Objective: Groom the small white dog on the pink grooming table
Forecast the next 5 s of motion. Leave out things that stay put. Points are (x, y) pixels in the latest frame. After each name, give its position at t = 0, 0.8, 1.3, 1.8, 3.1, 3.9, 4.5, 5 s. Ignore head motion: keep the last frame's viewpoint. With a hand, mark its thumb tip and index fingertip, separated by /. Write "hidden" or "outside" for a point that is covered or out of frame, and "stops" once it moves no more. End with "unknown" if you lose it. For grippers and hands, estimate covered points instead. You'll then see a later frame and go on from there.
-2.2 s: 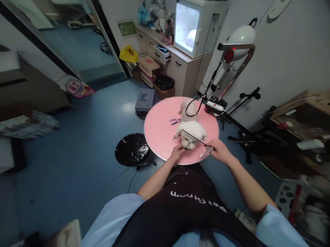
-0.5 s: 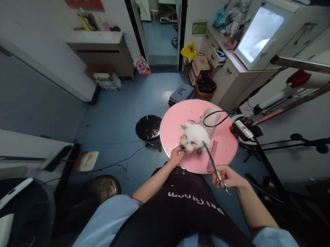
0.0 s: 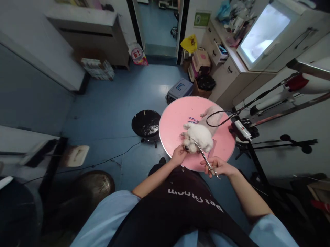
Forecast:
purple metal grooming comb: (211, 152) (211, 152) (211, 152) (211, 152) (210, 154) (218, 156) (212, 145) (198, 159)
curved silver grooming scissors: (206, 161) (207, 166) (207, 164) (211, 166) (216, 155) (206, 186) (209, 179) (208, 158)
small white dog: (201, 134) (202, 136) (203, 136) (202, 133) (198, 129) (206, 129) (204, 129) (203, 125)
left hand: (188, 150)/(190, 151) (192, 152)/(195, 152) (193, 153)/(195, 154) (189, 148)/(192, 149) (185, 147)/(185, 146) (196, 141)/(193, 144) (196, 144)/(192, 146) (193, 133)/(191, 137)
right hand: (214, 175)/(201, 165) (212, 180)/(201, 169) (210, 180)/(199, 167) (219, 181)/(205, 169) (209, 158)/(214, 162) (215, 166)/(216, 164) (219, 163)/(216, 159) (204, 156)/(201, 161)

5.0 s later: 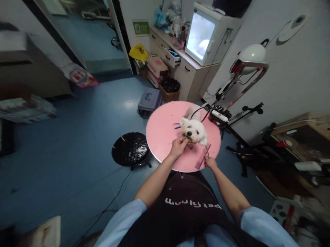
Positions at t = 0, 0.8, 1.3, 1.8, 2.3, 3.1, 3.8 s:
purple metal grooming comb: (201, 158) (202, 148) stops
curved silver grooming scissors: (208, 153) (205, 147) (207, 143) (207, 138) (206, 136) (208, 140) (208, 141)
left hand: (189, 140)/(189, 144) (193, 144)/(192, 150) (192, 145)/(191, 150) (193, 145)/(191, 152) (193, 146)/(192, 152) (191, 148)/(192, 152) (189, 148)/(193, 152)
right hand: (204, 153)/(204, 159) (209, 160)/(205, 150) (216, 153)/(210, 146) (224, 140)/(217, 139) (222, 131)/(216, 131) (222, 145)/(216, 147) (221, 146)/(216, 147)

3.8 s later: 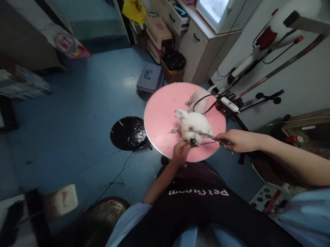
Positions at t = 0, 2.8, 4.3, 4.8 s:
purple metal grooming comb: (207, 143) (181, 157) (201, 146) (204, 153)
curved silver grooming scissors: (213, 138) (186, 190) (204, 177) (219, 185)
left hand: (190, 144)/(194, 148) (202, 134)/(200, 137) (196, 134)/(197, 134) unknown
right hand: (228, 145)/(222, 146) (196, 167)/(192, 165) (207, 162)/(206, 165) (209, 173)/(207, 176)

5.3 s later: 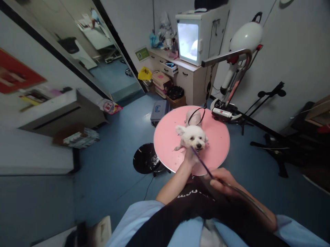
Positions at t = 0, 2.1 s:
purple metal grooming comb: (202, 163) (202, 152)
curved silver grooming scissors: (242, 196) (212, 154)
left hand: (195, 145)/(195, 144) (195, 132)/(194, 137)
right hand: (209, 176)/(209, 181) (200, 154)/(198, 155)

